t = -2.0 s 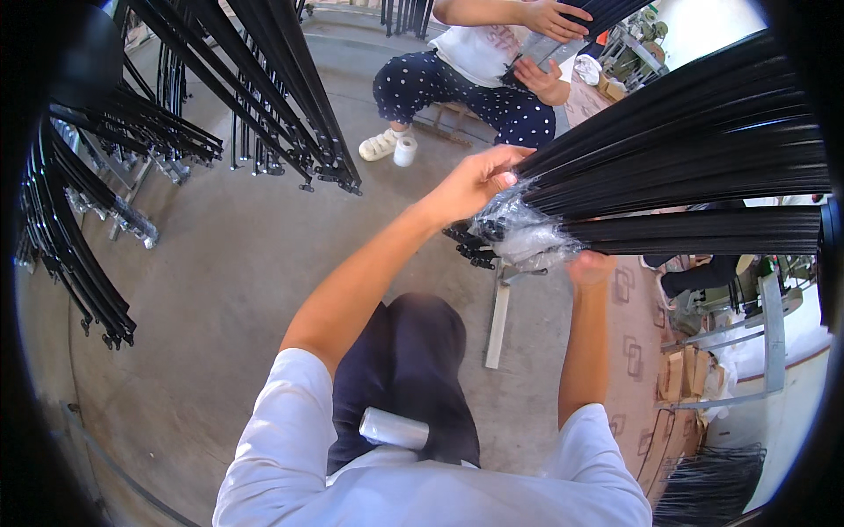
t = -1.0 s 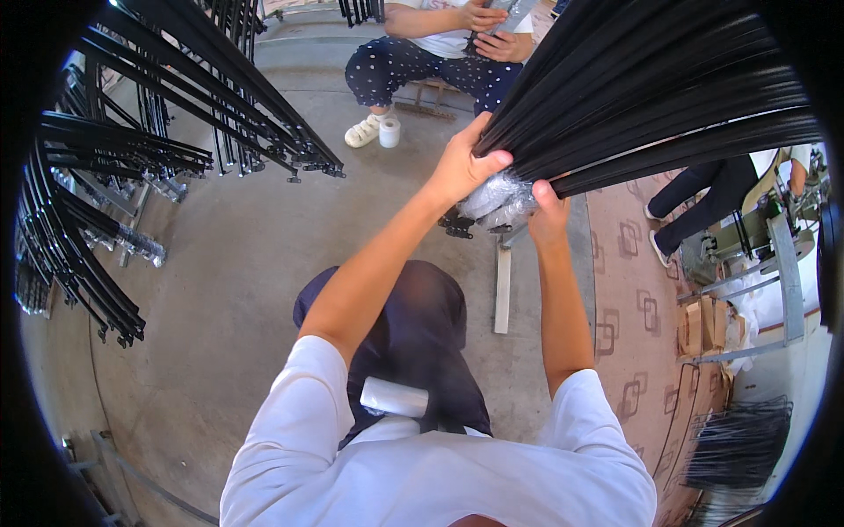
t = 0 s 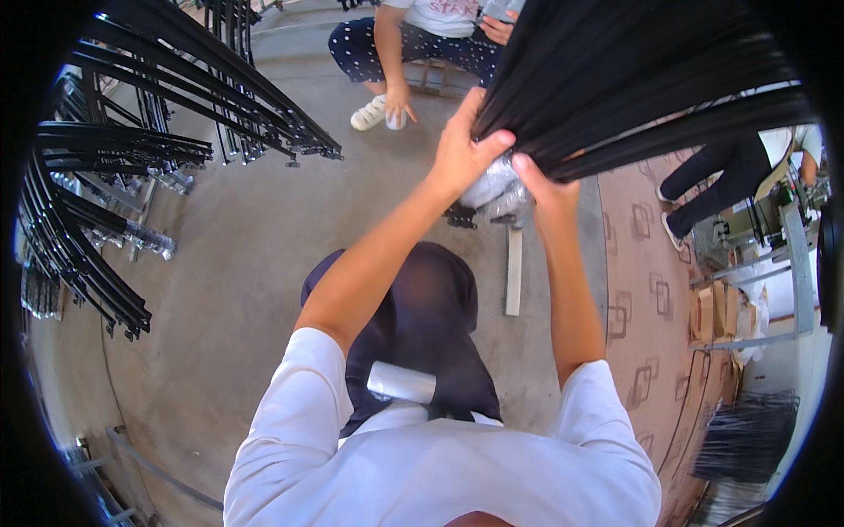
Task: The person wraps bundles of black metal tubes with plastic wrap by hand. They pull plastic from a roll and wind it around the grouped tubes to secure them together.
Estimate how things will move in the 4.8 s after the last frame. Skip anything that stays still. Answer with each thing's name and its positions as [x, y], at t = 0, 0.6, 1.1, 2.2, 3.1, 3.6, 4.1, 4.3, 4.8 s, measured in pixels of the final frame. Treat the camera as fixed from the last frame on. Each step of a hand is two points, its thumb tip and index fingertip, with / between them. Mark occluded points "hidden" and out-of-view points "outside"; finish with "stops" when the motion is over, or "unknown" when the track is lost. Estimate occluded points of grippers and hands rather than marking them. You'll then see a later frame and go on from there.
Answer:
roll of clear plastic wrap: [401, 383] [401, 383] [384, 380] [512, 320] [591, 260] [621, 241] [640, 171] hidden hidden
bundle of black metal tubes: [607, 86] [506, 190] [495, 204] [651, 83] stops
left hand: [518, 138]/[498, 102] [511, 127]/[502, 80] [469, 121]/[498, 98] [495, 277]/[487, 273] [494, 220]/[514, 226] [484, 167]/[479, 159] [478, 105]/[480, 107] [488, 80]/[507, 74] [509, 84]/[526, 84]
right hand: [513, 156]/[538, 124] [527, 153]/[529, 129] [391, 386]/[386, 363] [548, 323]/[512, 277] [620, 271]/[596, 214] [622, 241]/[627, 204] [630, 211]/[622, 144] [605, 182]/[607, 121] [609, 104]/[605, 93]

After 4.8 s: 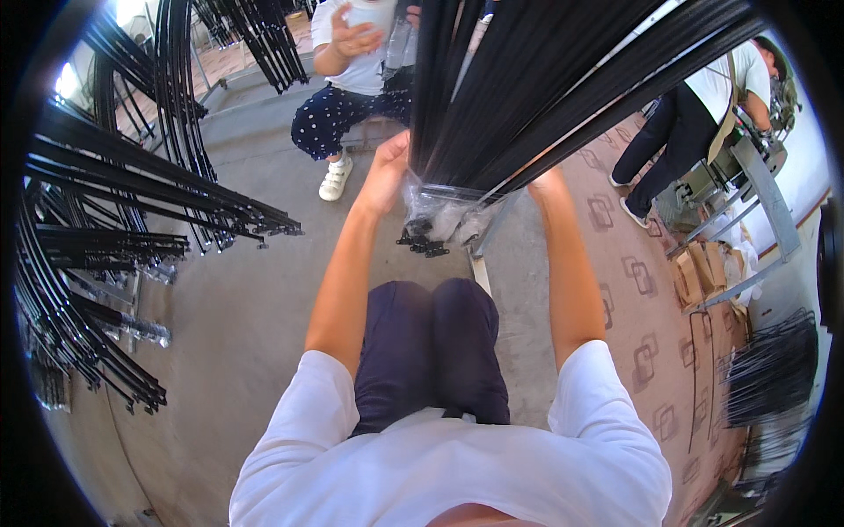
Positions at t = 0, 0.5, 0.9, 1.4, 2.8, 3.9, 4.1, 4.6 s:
roll of clear plastic wrap: hidden hidden [434, 130] [429, 116] [460, 143] [386, 164] [391, 221] [420, 229]
left hand: [418, 139]/[433, 134] [421, 139]/[435, 141] [438, 150]/[443, 148] [429, 145]/[441, 115] [439, 174]/[470, 139] [365, 175]/[401, 156] [374, 240]/[400, 203] [421, 257]/[425, 221]
right hand: [510, 127]/[509, 116] [529, 151]/[520, 136] [469, 114]/[448, 93] [477, 100]/[474, 83] [448, 208]/[452, 203] [443, 188]/[437, 171] [443, 199]/[438, 182] [381, 239]/[375, 223]

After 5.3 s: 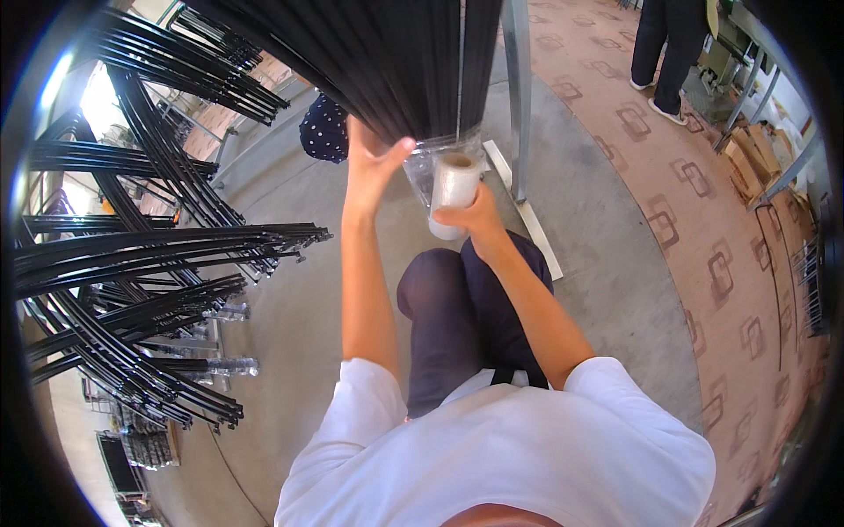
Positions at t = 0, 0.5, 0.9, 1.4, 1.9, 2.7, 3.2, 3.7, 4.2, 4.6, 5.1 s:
roll of clear plastic wrap: [454, 195] [530, 143] [493, 124] [449, 105] [408, 90] [339, 150] [392, 210] [447, 227] [510, 159] hidden hidden
left hand: [411, 141]/[381, 106] [405, 155]/[393, 108] [367, 121]/[373, 109] [403, 111]/[416, 109] [412, 97]/[414, 78] [345, 176]/[353, 142] [393, 231]/[375, 192] [368, 187]/[374, 168] [394, 131]/[407, 133] [398, 134]/[415, 134] [398, 135]/[414, 134]
right hand: [432, 213]/[443, 176] [518, 161]/[514, 125] [413, 95]/[402, 77] [433, 91]/[423, 79] [431, 96]/[419, 86] [414, 112]/[398, 117] [424, 233]/[424, 195] [433, 244]/[434, 208] [502, 174]/[495, 154] [437, 137]/[426, 121] [426, 136]/[416, 124]

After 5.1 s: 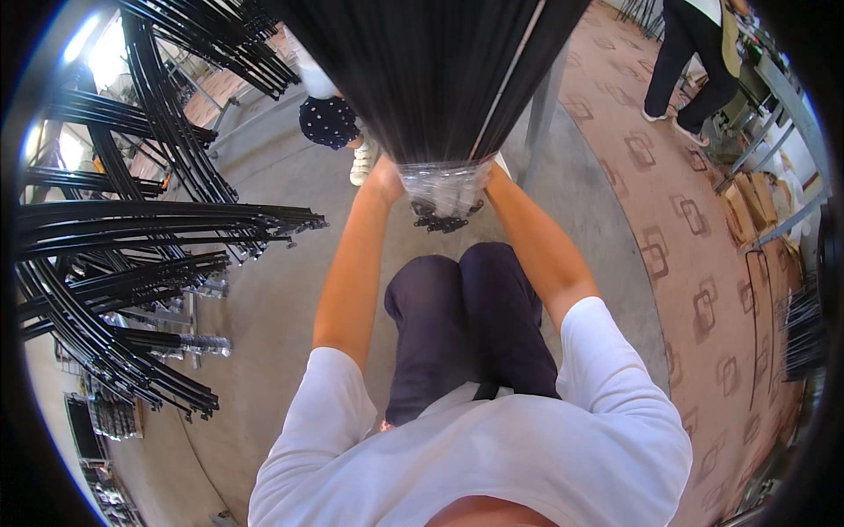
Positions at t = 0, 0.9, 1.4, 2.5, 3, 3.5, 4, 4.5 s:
roll of clear plastic wrap: hidden [419, 252] [465, 256] hidden hidden [376, 149] [433, 243] [492, 223]
left hand: [416, 132]/[431, 133] [417, 246]/[387, 210] [411, 206]/[401, 183] [434, 121]/[449, 130] [443, 114]/[451, 112] [372, 148]/[382, 138] [424, 244]/[418, 231] [397, 185]/[402, 179]
right hand: [443, 138]/[435, 123] [439, 281]/[438, 242] [449, 278]/[452, 236] [467, 144]/[464, 122] [458, 135]/[452, 114] [461, 132]/[454, 111] [430, 263]/[428, 221] [476, 233]/[484, 202]

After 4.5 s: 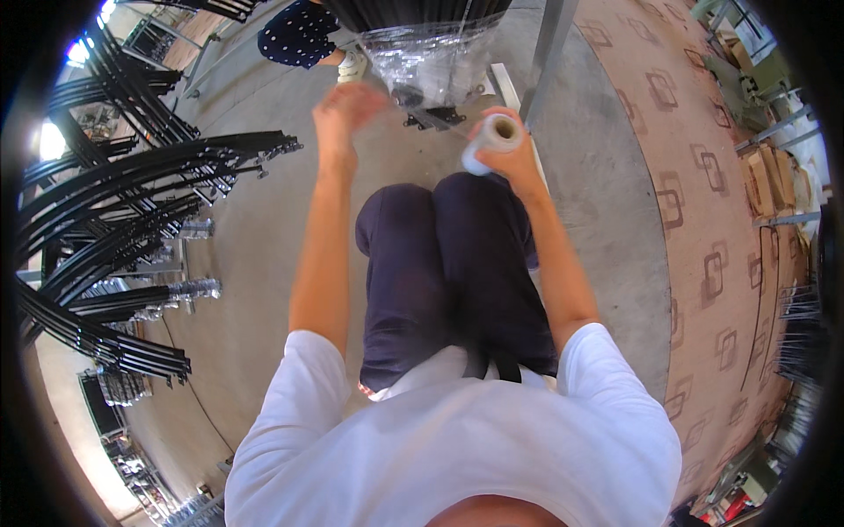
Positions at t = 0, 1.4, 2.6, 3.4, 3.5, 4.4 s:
roll of clear plastic wrap: [493, 141] [361, 66] hidden [434, 78] [398, 88] [435, 188]
left hand: [372, 96]/[380, 89] [365, 65]/[359, 57] [434, 63]/[441, 61] [419, 76]/[430, 73] [395, 85]/[410, 81] [433, 177]/[419, 168]
right hand: [473, 153]/[484, 116] [446, 57]/[442, 47] [512, 95]/[507, 82] [437, 83]/[433, 63] [447, 87]/[445, 69] [453, 190]/[453, 175]

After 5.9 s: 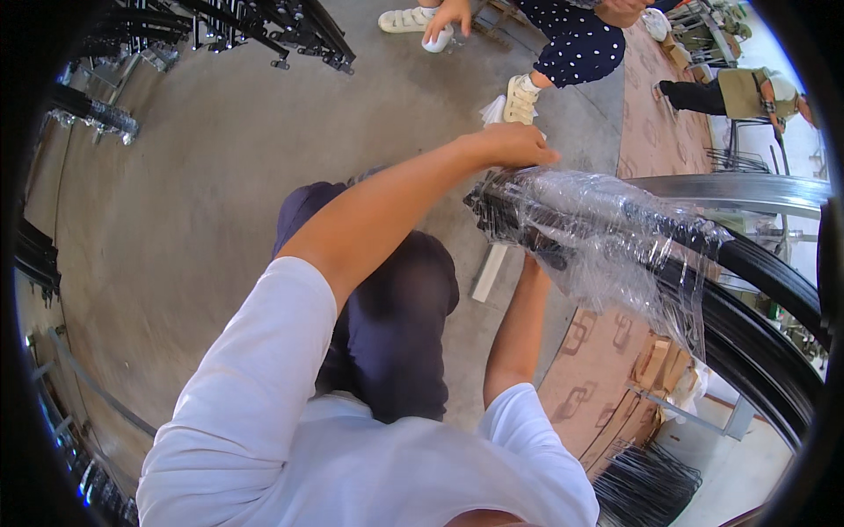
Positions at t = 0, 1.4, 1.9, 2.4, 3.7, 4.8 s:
roll of clear plastic wrap: hidden [443, 154] [426, 248] [466, 270] hidden [391, 143]
left hand: [554, 153]/[530, 160] [441, 146]/[456, 145] [418, 233]/[430, 223] [454, 261]/[466, 241] [441, 149]/[440, 165] [374, 127]/[400, 130]
right hand: [545, 199]/[549, 183] [522, 158]/[509, 133] [517, 181]/[507, 161] [470, 284]/[497, 254] [470, 193]/[479, 176] [489, 180]/[488, 169]

